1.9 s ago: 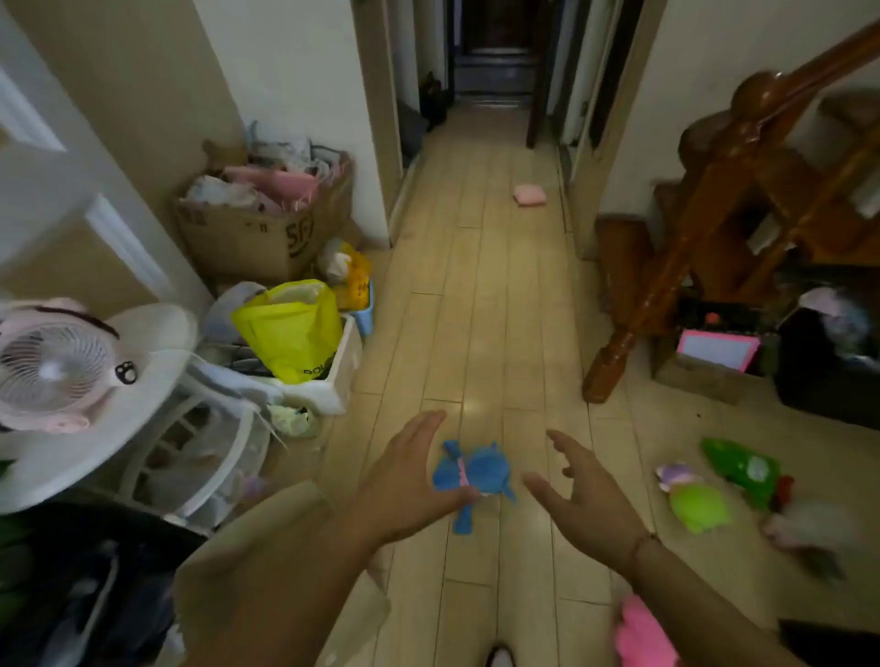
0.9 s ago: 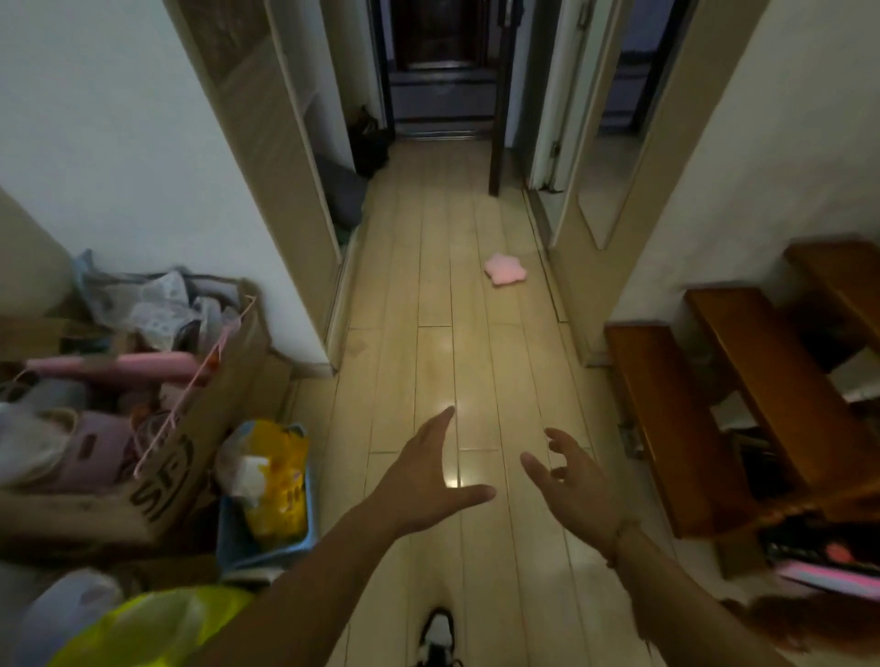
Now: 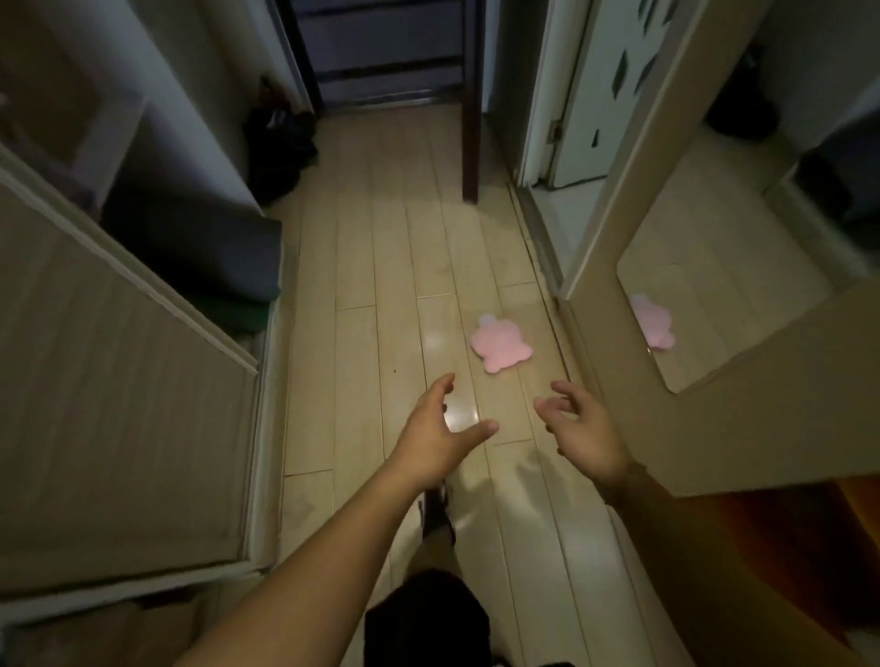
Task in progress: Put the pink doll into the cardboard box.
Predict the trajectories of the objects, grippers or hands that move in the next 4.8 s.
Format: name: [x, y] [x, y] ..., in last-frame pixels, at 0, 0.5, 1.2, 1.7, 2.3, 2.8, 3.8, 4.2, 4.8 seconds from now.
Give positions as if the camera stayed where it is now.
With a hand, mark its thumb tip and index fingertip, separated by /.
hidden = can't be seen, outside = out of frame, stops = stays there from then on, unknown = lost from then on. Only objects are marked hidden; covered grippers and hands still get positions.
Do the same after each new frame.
pink bear plush doll: [500, 344] [500, 344] [497, 344] [471, 298] [267, 262] outside hidden hidden hidden
left hand: [499, 419]/[451, 368] [477, 315]/[449, 288] [494, 338]/[483, 329] [465, 299]/[450, 286] [264, 279]/[203, 290] outside unknown
right hand: [533, 396]/[547, 383] [514, 310]/[532, 309] [505, 336]/[511, 338] [487, 295]/[489, 290] [301, 245]/[291, 219] outside unknown

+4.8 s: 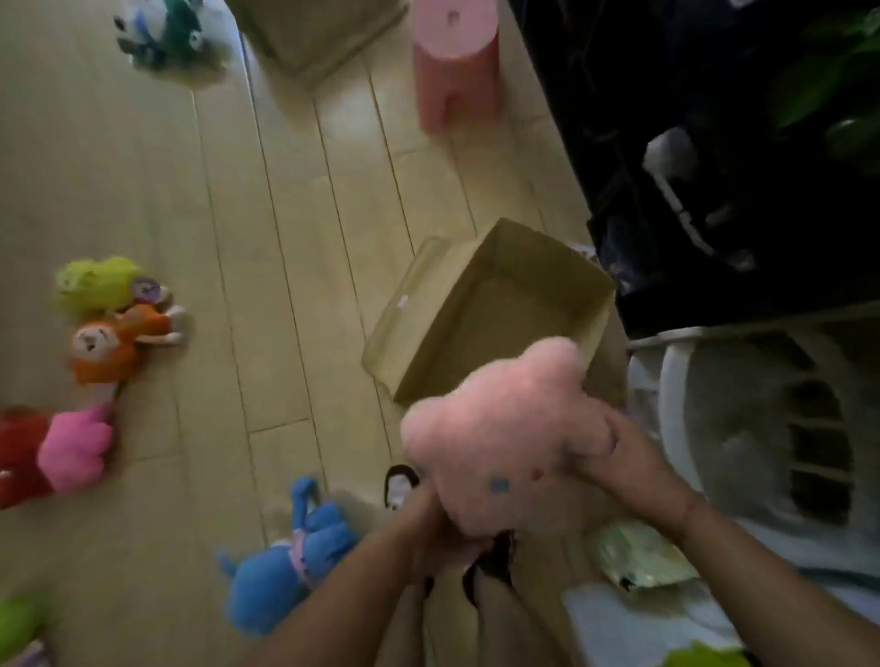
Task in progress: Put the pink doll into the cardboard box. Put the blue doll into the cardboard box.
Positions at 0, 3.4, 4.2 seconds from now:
pink bear plush doll: [506, 440] [379, 354] [379, 354]
blue dog plush doll: [289, 567] [440, 341] [455, 349]
left hand: [477, 477]/[481, 507] [441, 374]/[448, 380] [447, 367]/[424, 344]
right hand: [544, 475]/[555, 419] [431, 352]/[435, 290] [476, 362]/[473, 351]

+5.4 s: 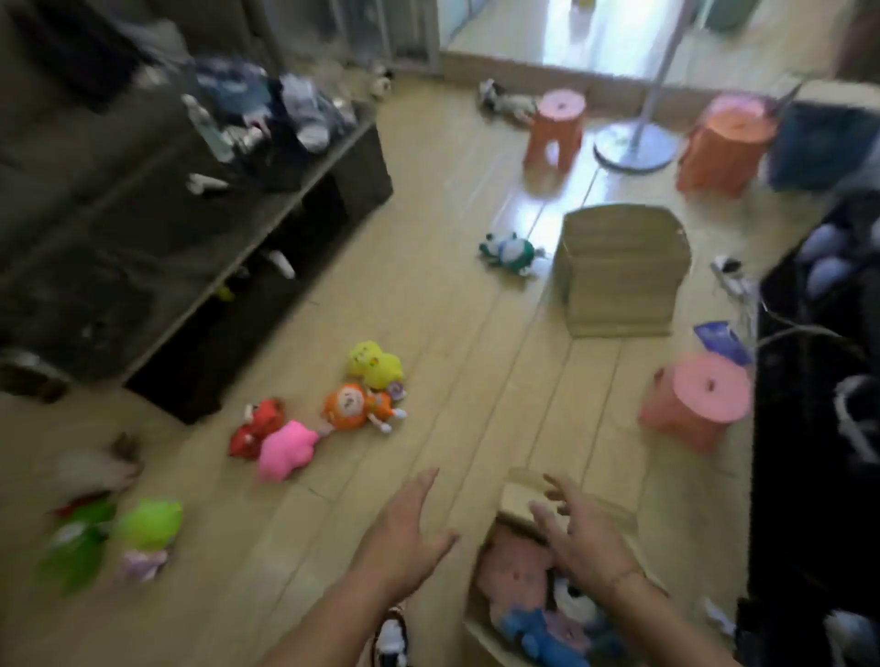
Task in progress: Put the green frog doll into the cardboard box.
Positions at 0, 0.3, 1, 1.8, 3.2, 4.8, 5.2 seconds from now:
green frog plush doll: [510, 253] [510, 253] [510, 253] [510, 253] [602, 232] [504, 575] [502, 592]
left hand: [457, 532]/[435, 464] [239, 432]/[217, 368] [397, 198]/[400, 178] [490, 148]/[493, 149] [600, 213]/[593, 225] [507, 559]/[528, 584] [505, 559]/[519, 585]
right hand: [530, 506]/[539, 477] [356, 366]/[391, 322] [483, 196]/[480, 207] [509, 175]/[516, 183] [599, 185]/[607, 239] [508, 561]/[498, 566] [487, 554]/[465, 558]

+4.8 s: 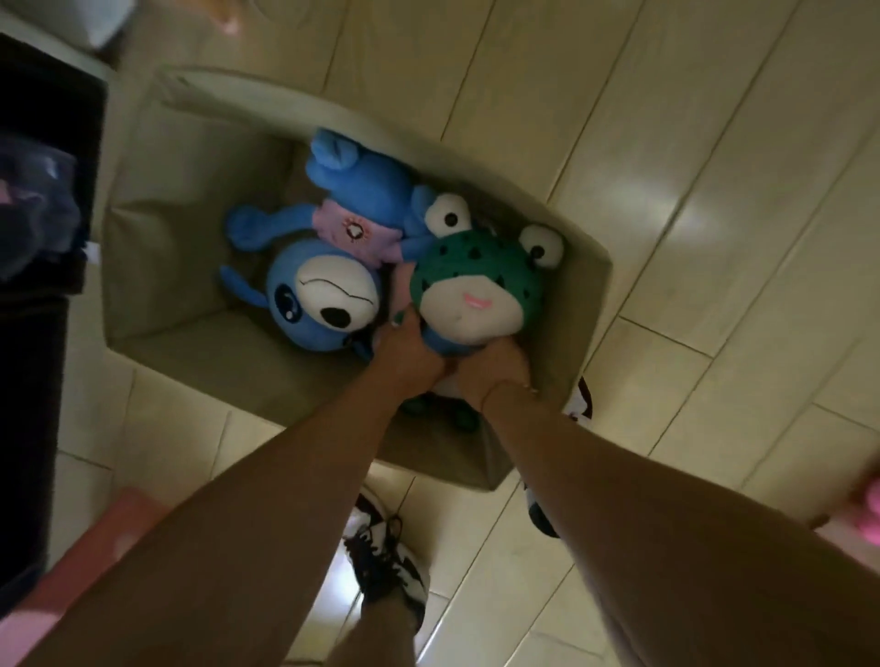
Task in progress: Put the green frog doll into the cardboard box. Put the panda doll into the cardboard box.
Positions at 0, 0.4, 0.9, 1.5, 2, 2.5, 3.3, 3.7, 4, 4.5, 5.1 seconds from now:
green frog plush doll: [467, 314] [483, 296] stops
left hand: [463, 349]/[420, 297] [541, 624]/[462, 420] unknown
right hand: [461, 351]/[479, 331] [627, 637]/[675, 520] unknown

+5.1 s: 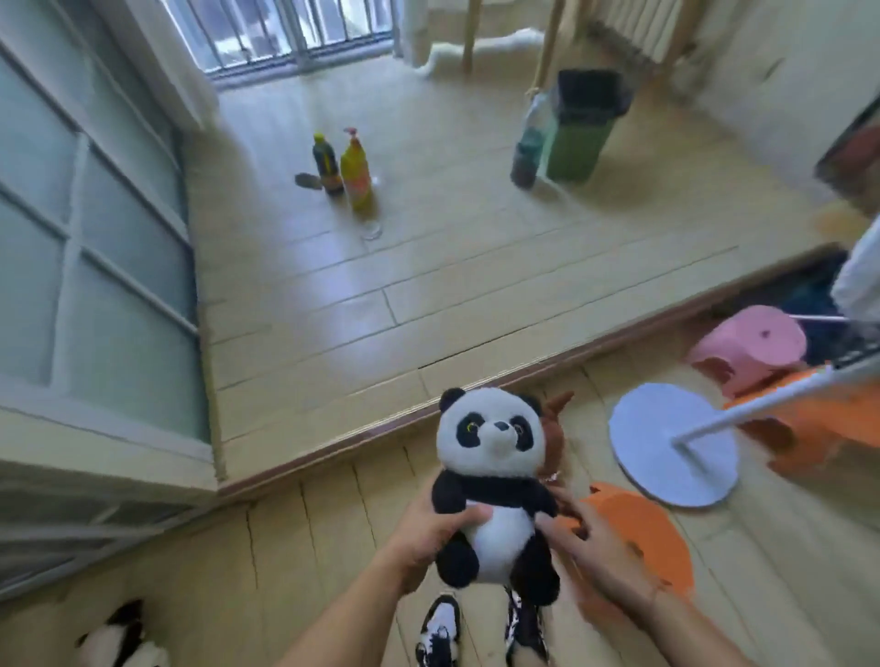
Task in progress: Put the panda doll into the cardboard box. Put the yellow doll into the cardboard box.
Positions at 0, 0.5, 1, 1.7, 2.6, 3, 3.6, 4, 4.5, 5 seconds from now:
panda plush doll: [494, 488] outside hidden hidden hidden outside outside outside stops
left hand: [495, 520]/[480, 480] outside unknown
right hand: [532, 511]/[533, 483] outside unknown

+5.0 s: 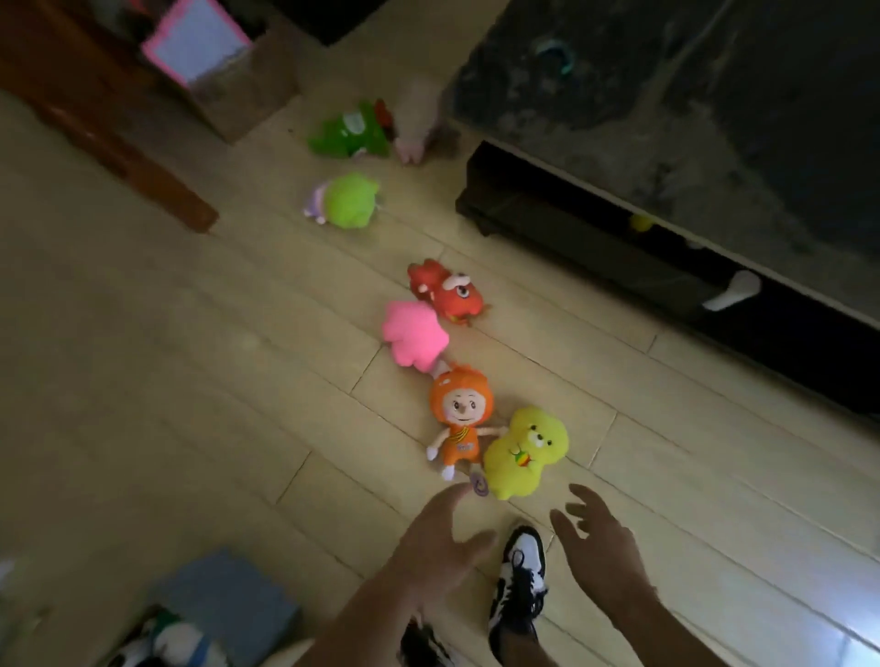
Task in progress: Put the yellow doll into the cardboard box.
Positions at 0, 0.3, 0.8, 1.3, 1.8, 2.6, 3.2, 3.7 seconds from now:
yellow plush doll: [524, 451] [524, 451] [531, 459] [468, 459] hidden outside outside outside
left hand: [493, 531]/[470, 477] [542, 478]/[521, 455] [532, 465]/[516, 441] [480, 495]/[423, 434] unknown
right hand: [551, 512]/[567, 487] [560, 477]/[567, 477] [529, 469]/[536, 468] [476, 495]/[491, 434] unknown

